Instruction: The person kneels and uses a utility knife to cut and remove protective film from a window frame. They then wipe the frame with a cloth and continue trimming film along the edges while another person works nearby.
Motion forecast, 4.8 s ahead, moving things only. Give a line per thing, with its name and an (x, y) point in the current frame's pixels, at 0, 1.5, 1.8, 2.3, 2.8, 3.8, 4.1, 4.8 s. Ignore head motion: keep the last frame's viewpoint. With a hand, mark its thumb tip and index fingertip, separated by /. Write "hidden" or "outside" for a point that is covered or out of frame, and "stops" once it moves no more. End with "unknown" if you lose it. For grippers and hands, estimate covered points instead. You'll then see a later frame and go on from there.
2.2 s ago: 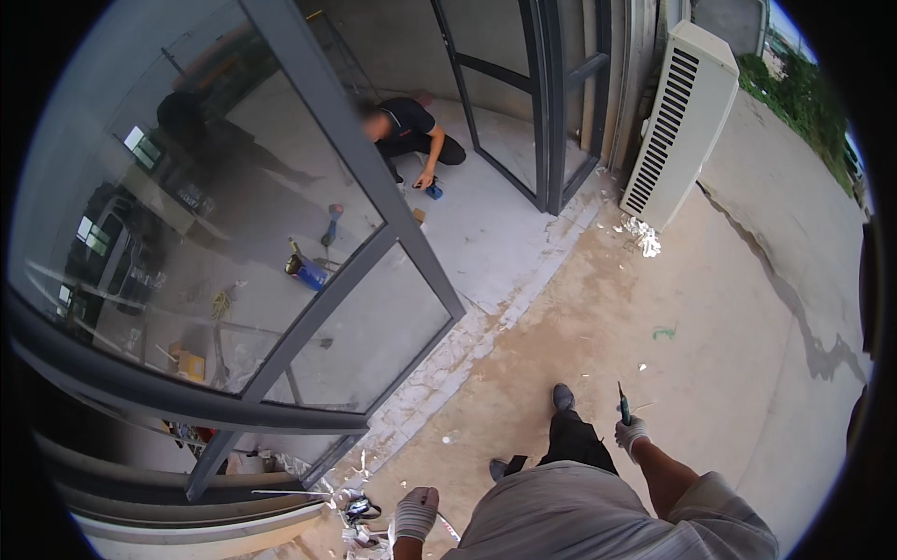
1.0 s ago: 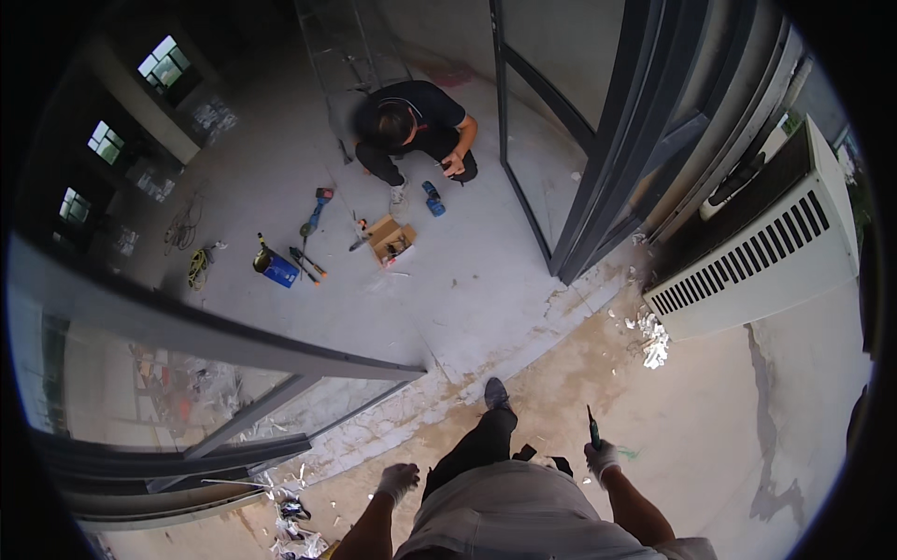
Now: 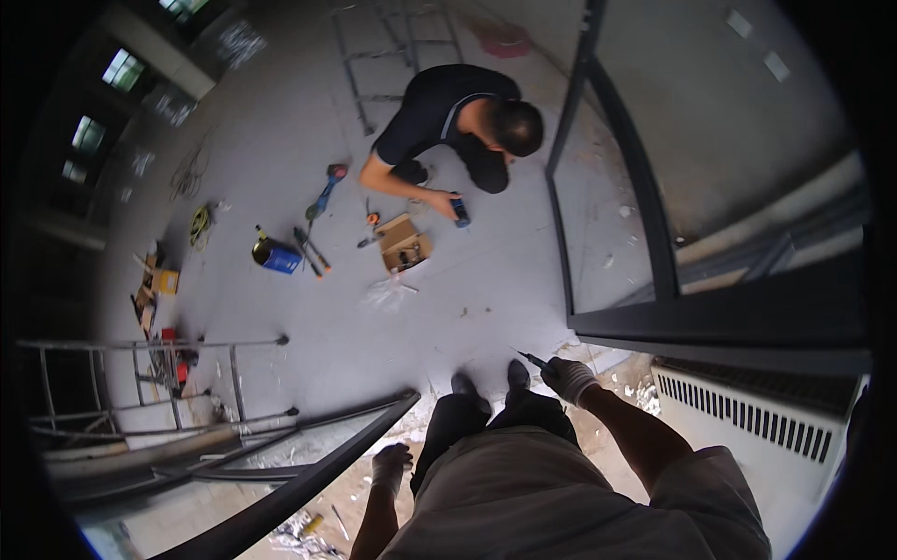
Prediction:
green utility knife: (538, 364) (334, 269) (277, 282) (243, 266) (230, 240) (224, 198) (223, 156) (221, 156)
left hand: (404, 446)/(408, 449) (294, 385)/(300, 388) (227, 365)/(231, 367) (221, 350)/(226, 355) (189, 295)/(194, 298) (170, 285)/(173, 286) (168, 266)/(171, 268) (181, 164)/(179, 166)
right hand: (544, 375)/(553, 373) (335, 273)/(348, 272) (273, 287)/(287, 286) (240, 268)/(251, 268) (225, 245)/(237, 245) (221, 206)/(220, 210) (216, 165)/(217, 170) (215, 159)/(214, 164)

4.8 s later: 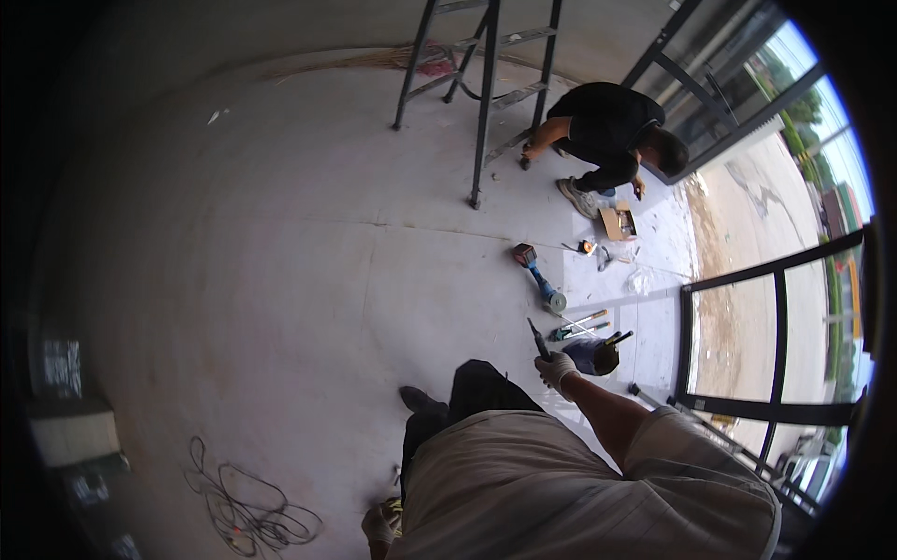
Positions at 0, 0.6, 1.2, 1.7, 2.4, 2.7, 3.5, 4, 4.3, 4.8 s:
green utility knife: (540, 342) (441, 242) (361, 140) (351, 89) (396, 27) (406, 35) (471, 14) (497, 13) (515, 13) (511, 24)
left hand: (375, 502)/(382, 505) (270, 378)/(275, 381) (216, 229)/(219, 236) (218, 138)/(220, 142) (273, 65)/(274, 71) (307, 32)/(305, 36) (398, 7)/(395, 8) (459, 2)/(456, 5) (494, 1)/(491, 2) (491, 9)/(488, 10)
right hand: (535, 358)/(540, 365) (437, 258)/(443, 267) (354, 146)/(361, 156) (342, 92)/(346, 100) (388, 26)/(391, 33) (397, 34)/(398, 40) (464, 10)/(464, 15) (491, 8)/(490, 13) (510, 8)/(507, 11) (506, 18)/(501, 21)

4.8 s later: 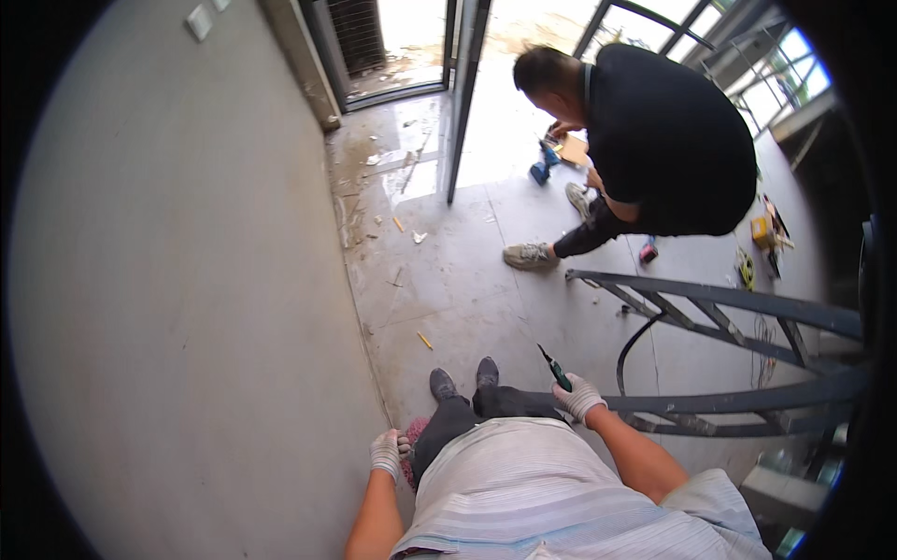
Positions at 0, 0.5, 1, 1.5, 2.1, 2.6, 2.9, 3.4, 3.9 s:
green utility knife: (556, 371) (575, 414) (565, 464) (588, 471) (592, 539) (600, 536) (652, 514) (705, 436) (703, 431)
left hand: (392, 429)/(399, 432) (394, 391)/(397, 393) (405, 368)/(407, 372) (443, 423)/(445, 428) (552, 435)/(546, 436) (593, 428)/(586, 431) (627, 434)/(619, 439) (620, 456)/(616, 458) (616, 522)/(616, 521)
right hand: (555, 386)/(563, 389) (570, 425)/(572, 430) (557, 473)/(554, 480) (579, 482)/(577, 487) (585, 538)/(578, 541) (595, 536)/(588, 538) (652, 513)/(646, 516) (698, 443)/(697, 448) (701, 439)/(701, 441)

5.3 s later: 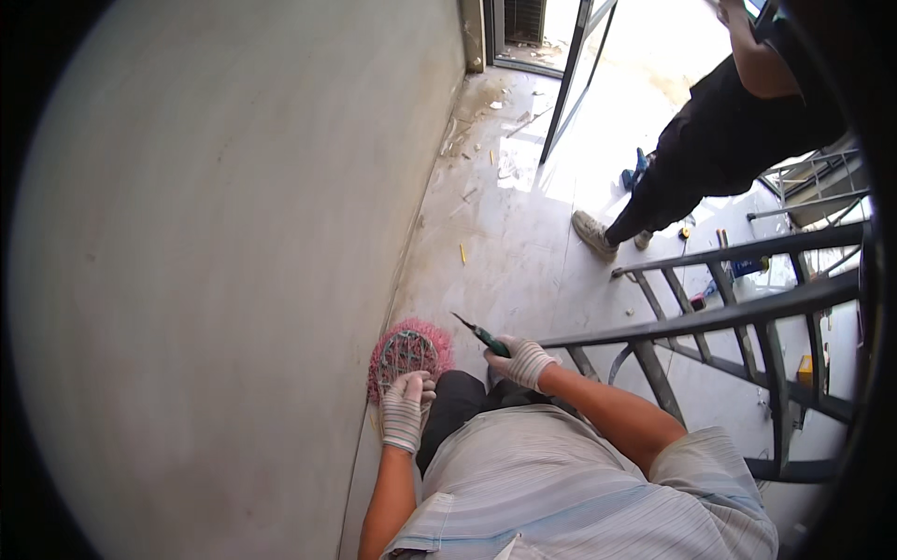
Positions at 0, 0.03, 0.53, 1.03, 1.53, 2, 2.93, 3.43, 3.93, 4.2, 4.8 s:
green utility knife: (485, 337) (478, 329) (485, 192) (496, 97) (538, 36) (567, 38) (582, 27) (585, 15) (582, 3) stops
left hand: (418, 388)/(425, 386) (413, 371)/(422, 371) (396, 200)/(405, 208) (449, 120)/(453, 128) (488, 44)/(489, 52) (534, 26)/(532, 33) outside/(575, 5) (613, 3)/(609, 10) stops
right hand: (489, 363)/(497, 361) (483, 352)/(490, 352) (474, 202)/(482, 215) (484, 100)/(489, 109) (531, 36)/(537, 43) (560, 35)/(563, 42) (574, 23)/(576, 29) (579, 12)/(578, 16) outside/(575, 3) stops

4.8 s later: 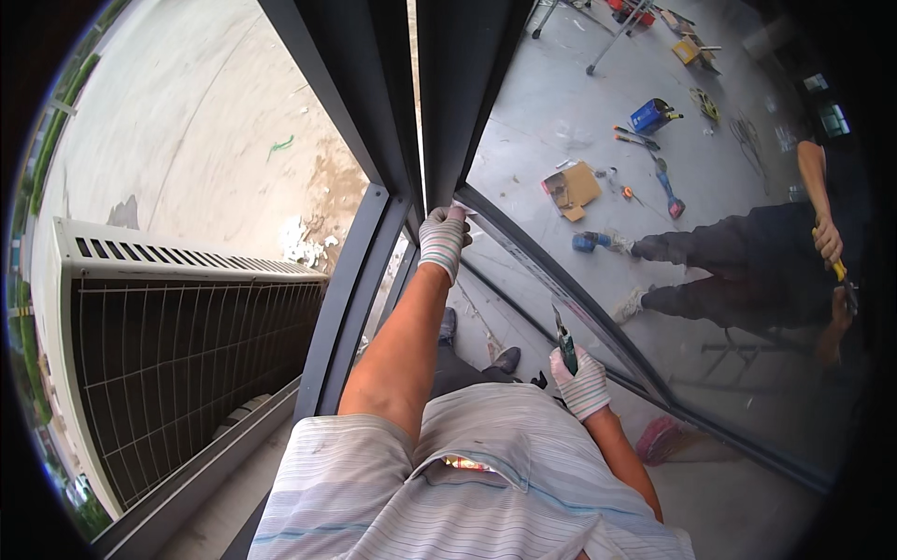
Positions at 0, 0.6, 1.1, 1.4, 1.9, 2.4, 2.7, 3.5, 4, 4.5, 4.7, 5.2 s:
green utility knife: (565, 344) (488, 282) (436, 259) (429, 255) (440, 226) (450, 220) (449, 219) (452, 226) (446, 237) (441, 286) (438, 278) (438, 267)
printed protective film strip: (547, 281) (547, 281) (547, 281) (544, 268) (554, 272) (553, 270) (557, 276) (554, 277) (557, 278) (538, 265) (540, 267) (495, 246)
left hand: (459, 206)/(460, 212) (434, 245)/(442, 248) (448, 264)/(450, 264) (434, 259)/(428, 252) (448, 232)/(438, 219) (454, 225)/(450, 214) (455, 224)/(449, 215) (457, 233)/(450, 226) (451, 245)/(440, 238) (449, 288)/(443, 291) (449, 283)/(447, 285) (453, 268)/(453, 270)
right hand: (554, 356)/(558, 356) (483, 300)/(485, 305) (456, 274)/(463, 261) (463, 203)/(450, 217) (468, 203)/(454, 213) (469, 204)/(455, 214) (468, 204)/(454, 214) (467, 205)/(454, 216) (466, 207)/(455, 216) (463, 210)/(455, 223) (462, 220)/(456, 234) (474, 263)/(482, 275)

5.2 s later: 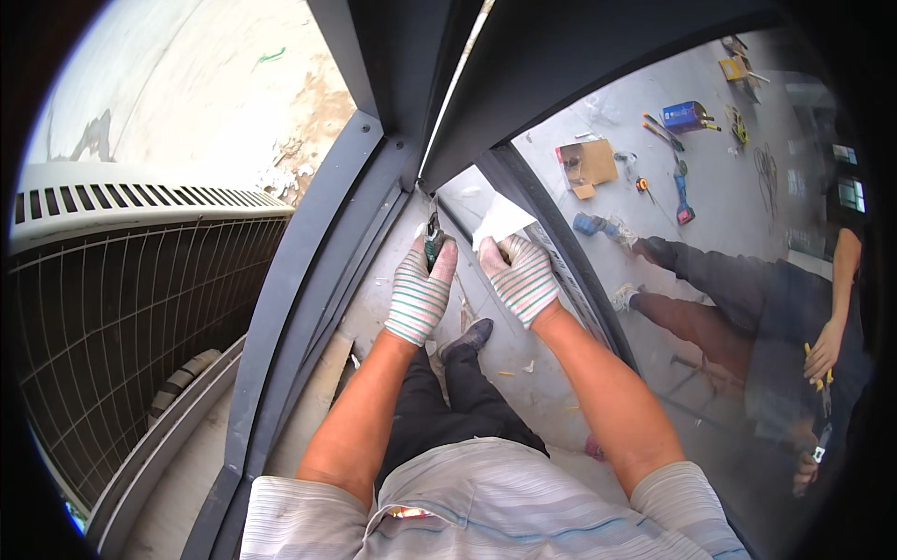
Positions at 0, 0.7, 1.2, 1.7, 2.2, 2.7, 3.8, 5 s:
green utility knife: (433, 241) (531, 314) (531, 304) (565, 375) (592, 442) (597, 419) (601, 410) (563, 399)
printed protective film strip: (506, 220) (540, 294) (550, 293) (549, 285) (515, 249) (505, 224) (510, 231) (516, 250)
left hand: (453, 248)/(452, 248) (545, 320)/(549, 321) (543, 324)/(546, 317) (538, 320)/(543, 271) (510, 266)/(502, 225) (499, 242)/(485, 221) (500, 249)/(485, 236) (507, 269)/(499, 253)
right hand: (483, 246)/(490, 262) (502, 391)/(513, 388) (491, 364)/(521, 321) (552, 393)/(567, 382) (596, 440)/(587, 435) (600, 416)/(598, 414) (600, 408)/(603, 407) (561, 401)/(555, 401)

